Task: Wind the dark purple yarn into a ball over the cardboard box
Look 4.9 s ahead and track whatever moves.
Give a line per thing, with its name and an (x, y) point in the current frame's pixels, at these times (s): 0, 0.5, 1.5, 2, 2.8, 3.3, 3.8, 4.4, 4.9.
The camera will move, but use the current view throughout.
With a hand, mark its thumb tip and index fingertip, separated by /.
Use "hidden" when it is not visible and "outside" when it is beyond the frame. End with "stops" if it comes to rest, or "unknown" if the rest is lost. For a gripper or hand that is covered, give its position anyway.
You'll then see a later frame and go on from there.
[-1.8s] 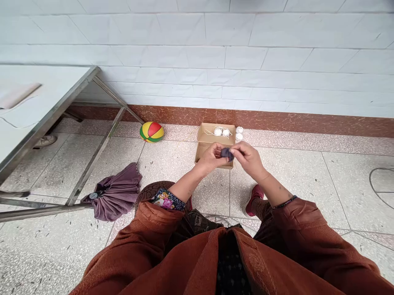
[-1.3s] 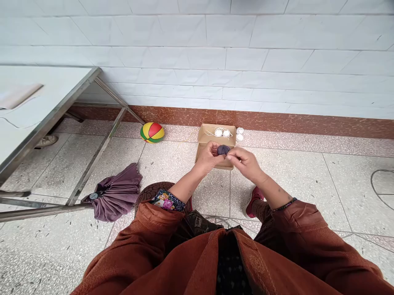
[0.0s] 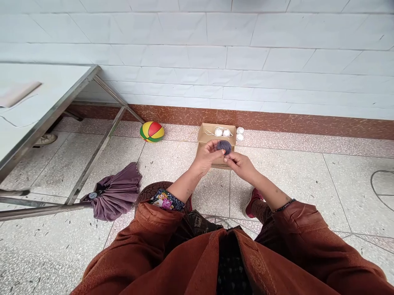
large dark purple yarn ball: (224, 147) (232, 156) (221, 148) (230, 154) (223, 150) (223, 149) (223, 148) (222, 149) (225, 147)
left hand: (226, 153)/(223, 144) (232, 163)/(232, 150) (227, 153)/(221, 143) (230, 159)/(226, 148) (226, 153)/(221, 148) (226, 151)/(220, 146) (225, 150)/(220, 145) (226, 151)/(220, 146) (224, 149)/(223, 145)
right hand: (224, 159)/(225, 163) (234, 146)/(236, 152) (225, 160)/(226, 163) (231, 150)/(230, 154) (227, 157)/(227, 160) (225, 161)/(224, 164) (225, 159)/(224, 163) (223, 162)/(223, 166) (229, 155)/(229, 159)

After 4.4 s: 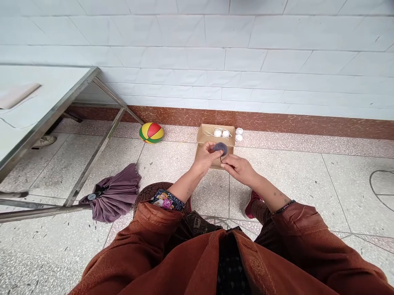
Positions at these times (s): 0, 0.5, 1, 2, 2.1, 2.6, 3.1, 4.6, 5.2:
large dark purple yarn ball: (220, 149) (223, 148) (229, 156) (228, 155) (228, 156) (221, 149) (226, 153) (223, 152) (224, 149)
left hand: (224, 152)/(218, 146) (222, 149)/(222, 145) (228, 158)/(228, 150) (225, 156)/(232, 148) (226, 157)/(231, 149) (224, 154)/(220, 148) (226, 158)/(223, 150) (227, 155)/(222, 149) (228, 153)/(222, 146)
right hand: (222, 163)/(222, 166) (227, 155)/(227, 159) (231, 147)/(232, 154) (230, 154)/(230, 156) (230, 156)/(228, 156) (225, 162)/(222, 164) (227, 156)/(225, 159) (226, 161)/(226, 165) (226, 163)/(227, 166)

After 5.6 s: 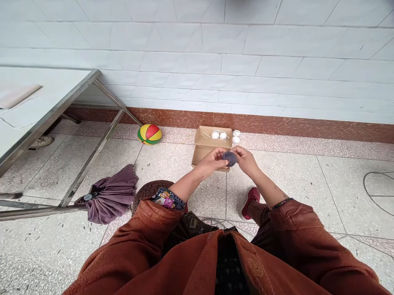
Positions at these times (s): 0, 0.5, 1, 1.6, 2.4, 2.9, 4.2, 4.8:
large dark purple yarn ball: (229, 159) (231, 160) (230, 150) (228, 151) (216, 163) (205, 170) (213, 191) (210, 195)
left hand: (229, 163)/(226, 155) (231, 164)/(228, 156) (234, 157)/(227, 149) (229, 151)/(225, 151) (216, 165)/(216, 161) (209, 175)/(209, 166) (221, 205)/(218, 182) (213, 207)/(211, 185)
right hand: (229, 152)/(230, 156) (232, 149)/(235, 154) (232, 157)/(233, 161) (232, 167)/(232, 169) (217, 164)/(221, 170) (207, 170)/(210, 174) (215, 203)/(217, 202) (215, 213)/(218, 214)

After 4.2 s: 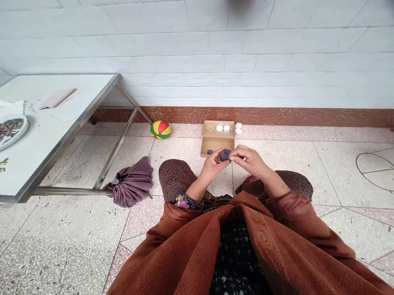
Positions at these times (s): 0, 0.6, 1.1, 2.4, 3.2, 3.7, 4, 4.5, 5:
large dark purple yarn ball: (225, 155) (224, 156) (232, 165) (221, 174) (222, 172) (224, 171) (219, 165) (226, 173) (214, 156)
left hand: (232, 162)/(228, 150) (228, 161)/(224, 150) (230, 167)/(225, 158) (225, 181)/(225, 166) (226, 176)/(225, 163) (221, 173)/(225, 157) (219, 172)/(217, 159) (227, 179)/(221, 159) (219, 163)/(213, 153)
right hand: (229, 158)/(229, 160) (228, 168)/(230, 172) (228, 159)/(229, 161) unknown

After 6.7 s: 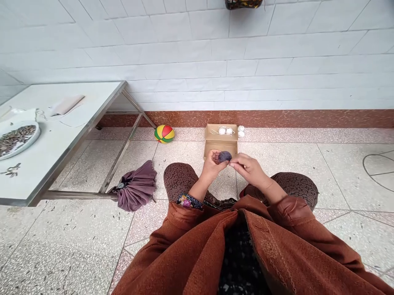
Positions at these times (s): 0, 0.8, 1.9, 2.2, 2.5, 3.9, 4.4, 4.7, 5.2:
large dark purple yarn ball: (225, 157) (236, 171) (226, 162) (237, 172) (236, 170) (240, 178) (233, 173) (231, 166) (243, 181)
left hand: (231, 163)/(221, 154) (239, 177)/(233, 165) (231, 166)/(225, 158) (241, 180)/(237, 169) (238, 174)/(237, 163) (242, 186)/(236, 173) (236, 181)/(230, 168) (235, 176)/(225, 164) (244, 190)/(237, 176)
right hand: (229, 164)/(229, 168) (236, 160)/(237, 164) (235, 172)/(234, 175) (238, 167)/(237, 170) (239, 166)/(238, 169) (238, 166)/(238, 170) (236, 171)/(235, 173) (235, 173)/(236, 177) (238, 165)/(239, 170)

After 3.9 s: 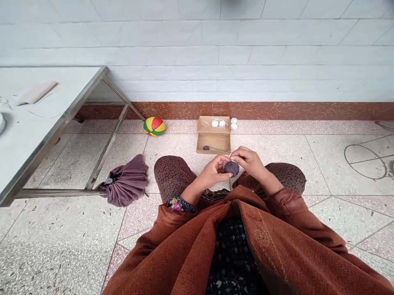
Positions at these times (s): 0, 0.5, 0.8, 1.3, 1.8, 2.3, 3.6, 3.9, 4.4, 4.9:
large dark purple yarn ball: (231, 169) (225, 164) (223, 157) (235, 172) (221, 160) (221, 159) (215, 157) (229, 171) (222, 164) (220, 163)
left hand: (234, 176)/(228, 163) (228, 172)/(222, 159) (227, 166)/(217, 155) (235, 180)/(229, 166) (224, 167)/(217, 156) (224, 167)/(217, 155) (222, 163)/(209, 156) (231, 179)/(224, 165) (223, 174)/(219, 161) (223, 172)/(217, 159)
right hand: (230, 157)/(230, 161) (228, 161)/(227, 164) (227, 163)/(228, 168) (230, 156)/(231, 161) (228, 167)/(226, 169) (226, 168)/(226, 172) (224, 174)/(223, 176) (229, 160)/(229, 162) (227, 168)/(225, 170) (225, 175)/(226, 178)

